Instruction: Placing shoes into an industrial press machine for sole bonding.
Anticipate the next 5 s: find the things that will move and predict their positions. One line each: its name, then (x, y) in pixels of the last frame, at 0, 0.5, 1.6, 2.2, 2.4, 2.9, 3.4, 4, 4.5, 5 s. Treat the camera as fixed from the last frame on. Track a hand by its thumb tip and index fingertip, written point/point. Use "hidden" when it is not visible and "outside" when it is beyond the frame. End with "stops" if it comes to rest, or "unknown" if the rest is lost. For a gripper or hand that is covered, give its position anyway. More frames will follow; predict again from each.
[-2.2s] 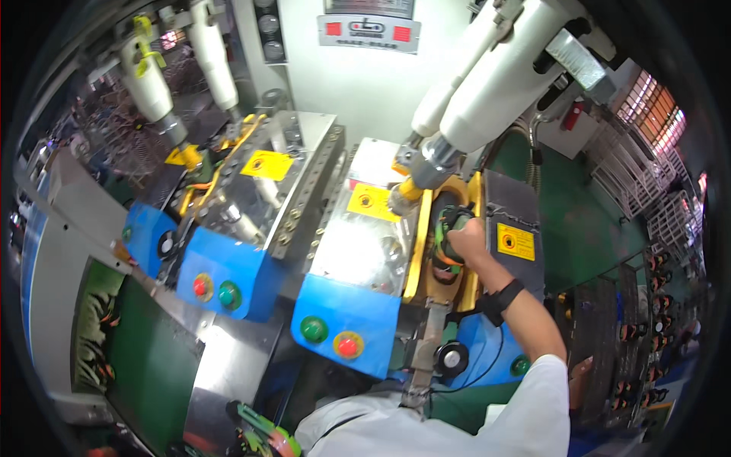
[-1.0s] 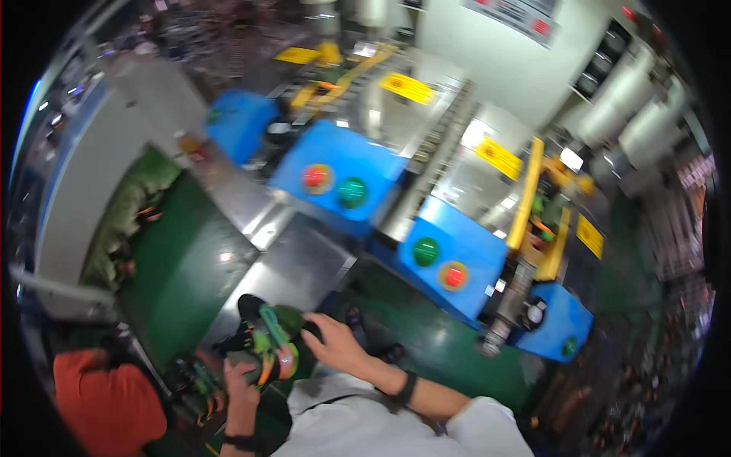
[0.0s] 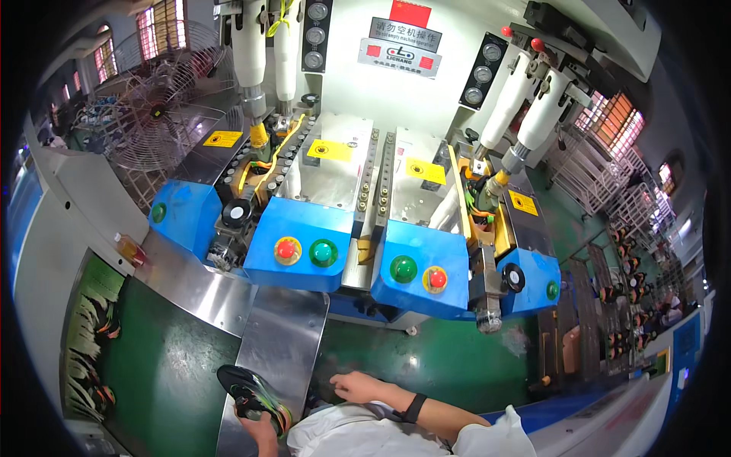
black, green and orange sneaker: (256, 399) (255, 396) (253, 397) (255, 400) (255, 400) (255, 400) (255, 400) (255, 400) (272, 421) outside
black, green and orange sneaker: (259, 158) (259, 158) (259, 158) (259, 158) (259, 158) (265, 149) (151, 363) (235, 436) (233, 437) outside
left hand: (267, 413)/(243, 401) (257, 412)/(238, 404) (258, 415)/(225, 416) (233, 376)/(200, 371) (231, 248)/(201, 224) (254, 165)/(263, 159) (168, 425)/(161, 407) (267, 452)/(235, 444) outside/(232, 443) outside
right hand: (340, 391)/(334, 381) (417, 405)/(416, 402) (408, 384)/(402, 380) (408, 358)/(405, 355) (400, 342)/(397, 339) (423, 299)/(424, 300) (408, 368)/(408, 368) (317, 410)/(316, 384) (289, 438)/(291, 418) outside

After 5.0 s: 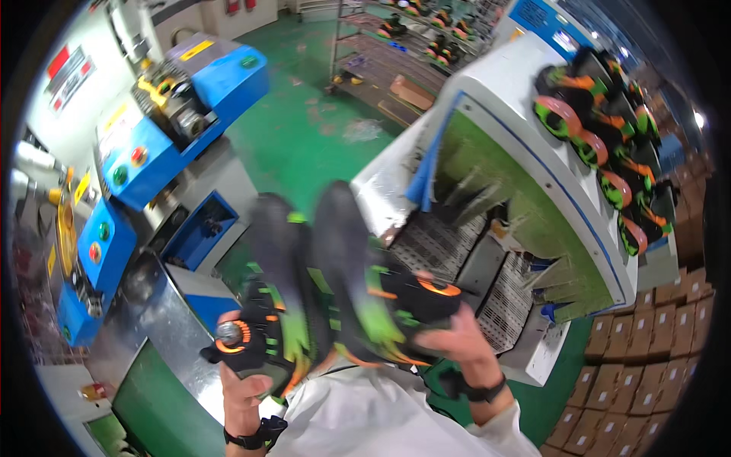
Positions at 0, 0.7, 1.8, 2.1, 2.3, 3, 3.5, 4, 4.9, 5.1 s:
black, green and orange sneaker: (375, 286) (529, 305) hidden hidden hidden hidden hidden hidden hidden hidden
black, green and orange sneaker: (272, 299) (484, 229) hidden hidden hidden hidden hidden hidden hidden hidden
black, green and orange sneaker: outside outside outside outside (314, 453) (295, 431) (297, 437) stops
black, green and orange sneaker: (269, 434) (269, 434) (269, 434) (269, 434) (269, 434) (269, 434) (264, 411) (269, 412) hidden hidden
left hand: (269, 378)/(243, 309) (465, 254)/(466, 212) (240, 384)/(233, 395) (310, 448)/outside (319, 445)/outside (305, 416)/(306, 437) (265, 403)/(274, 426) (278, 404)/(273, 417) (234, 352)/(220, 347) (235, 325)/(223, 319)
right hand: (421, 343)/(411, 282) (540, 306)/(558, 292) (204, 322)/(197, 329) (187, 310)/(183, 317) (188, 324)/(184, 329) (208, 348)/(204, 354) (209, 335)/(205, 341) (210, 335)/(204, 342) (196, 298)/(192, 301) (168, 126)/(166, 124)

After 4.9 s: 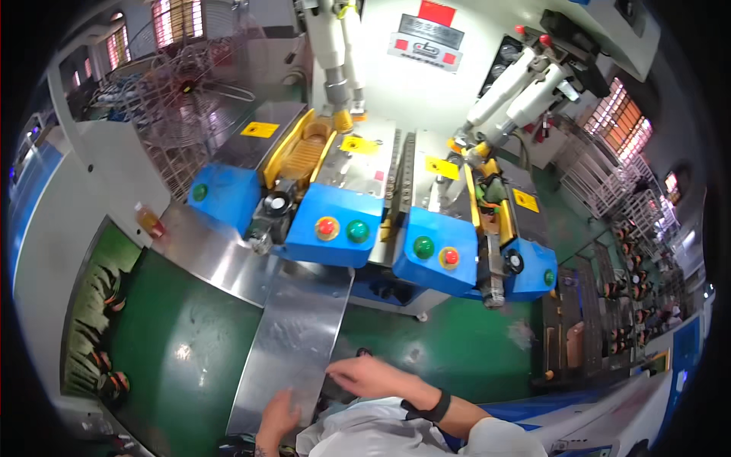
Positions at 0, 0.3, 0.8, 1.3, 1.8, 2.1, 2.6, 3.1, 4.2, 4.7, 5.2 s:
black, green and orange sneaker: (491, 192) (491, 192) (486, 196) (541, 246) (262, 406) (247, 432) (251, 424) (257, 434) stops
black, green and orange sneaker: (114, 299) (114, 299) (114, 299) (114, 299) (114, 299) (114, 299) (114, 299) (114, 299) (135, 295) (225, 401) (302, 355)
left hand: (296, 407)/(290, 390) (324, 399)/(318, 381) (358, 389)/(351, 375) (349, 379)/(346, 365) (294, 422)/(269, 413) (285, 417)/(266, 437) (289, 424)/(260, 433) (298, 438)/(269, 447) (277, 425)/(266, 417) (218, 416)/(235, 400) (324, 390)/(296, 360)
right hand: (342, 382)/(333, 375) (477, 244)/(474, 237) (485, 194)/(494, 193) (548, 246)/(550, 237) (286, 390)/(281, 368) (296, 427)/(280, 420) (270, 397)/(278, 392) (268, 426)/(284, 421) (143, 292)/(135, 283) (248, 399)/(229, 409) (364, 371)/(344, 317)

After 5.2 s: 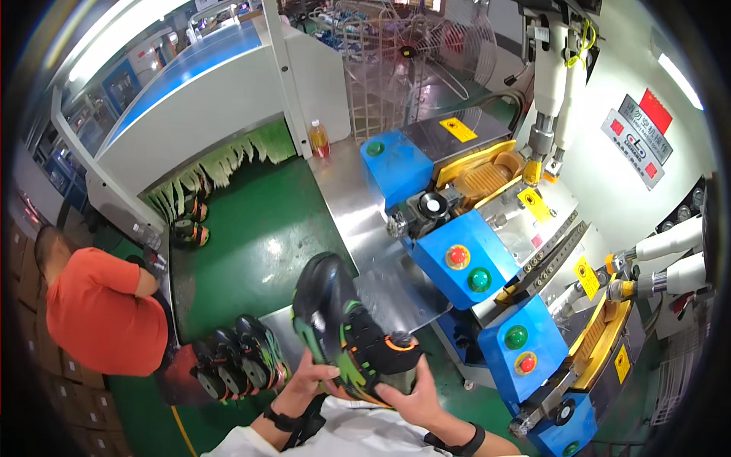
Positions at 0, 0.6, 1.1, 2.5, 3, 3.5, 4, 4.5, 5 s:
black, green and orange sneaker: (348, 334) (455, 236) (498, 189) (486, 160) stops
black, green and orange sneaker: (188, 234) (188, 234) (188, 234) (188, 234) (188, 234) (188, 234) (193, 236) (270, 275) (272, 299)
left hand: (335, 371)/(341, 332) (392, 303)/(395, 291) (375, 325)/(378, 311) (379, 331)/(382, 325) (323, 367)/(325, 360) (273, 351)/(264, 341) (278, 355)/(279, 349) (275, 358)/(270, 349) (252, 301)/(280, 279)
right hand: (377, 386)/(407, 337) (464, 287)/(484, 271) (508, 174)/(515, 179) (447, 308)/(472, 282) (380, 375)/(379, 360) (279, 319)/(280, 310) (195, 241)/(199, 224) (280, 269)/(290, 271) (294, 352)/(305, 320)

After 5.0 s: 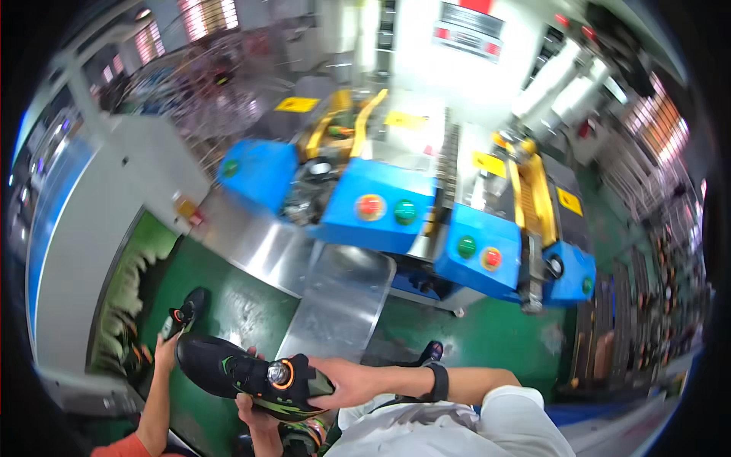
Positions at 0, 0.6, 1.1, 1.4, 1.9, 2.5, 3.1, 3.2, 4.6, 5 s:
black, green and orange sneaker: (254, 377) (560, 242) (531, 202) (532, 199) (546, 192) stops
black, green and orange sneaker: (183, 316) (183, 316) (183, 316) (183, 316) (183, 316) (183, 316) (183, 316) (183, 316) (246, 416) (310, 376)
left hand: (241, 392)/(245, 354) (460, 351)/(450, 324) (447, 361)/(431, 345) (435, 362)/(419, 347) (426, 347)/(424, 332) (418, 394)/(411, 378) (248, 380)/(233, 367) (256, 385)/(240, 371) (234, 411)/(275, 388) (312, 400)/(311, 369)
right hand: (310, 404)/(294, 372) (570, 263)/(562, 252) (529, 204)/(532, 200) (529, 203)/(534, 198) (476, 243)/(487, 211) (406, 361)/(395, 346) (281, 346)/(274, 336) (259, 334)/(254, 320) (275, 359)/(244, 321) (372, 407)/(358, 363)

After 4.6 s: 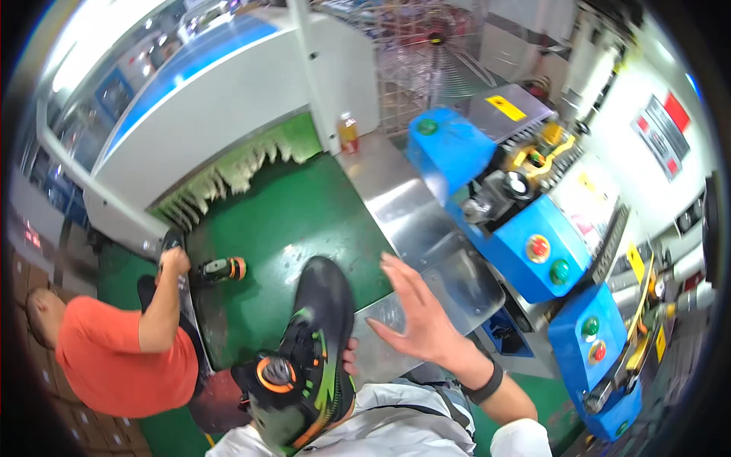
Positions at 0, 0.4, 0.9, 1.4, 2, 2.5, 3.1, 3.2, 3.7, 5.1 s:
black, green and orange sneaker: (315, 371) (315, 371) hidden hidden hidden hidden hidden hidden hidden (297, 350)
black, green and orange sneaker: (539, 154) (539, 154) (539, 154) (539, 154) (529, 169) (385, 174) (364, 272) (383, 253) (386, 275) (365, 339)
black, green and orange sneaker: (303, 356) (412, 365) (502, 321) (529, 319) (557, 256) (523, 173) (531, 174) (531, 175) (532, 154) hidden
left hand: (296, 346)/(352, 348) (386, 382)/(399, 351) (482, 345)/(486, 304) (486, 287)/(480, 266) (533, 168)/(534, 155) (332, 217)/(338, 212) (336, 296)/(340, 294) (351, 279)/(360, 273) (360, 312)/(360, 303) (395, 372)/(382, 358)
right hand: (384, 328)/(386, 279) (433, 418)/(446, 372) (495, 386)/(503, 351) (521, 366)/(528, 343) (542, 326)/(548, 321) (548, 201)/(545, 199) (540, 173)/(549, 174) (536, 169)/(545, 172) (521, 263)/(545, 232) (317, 367)/(316, 340)

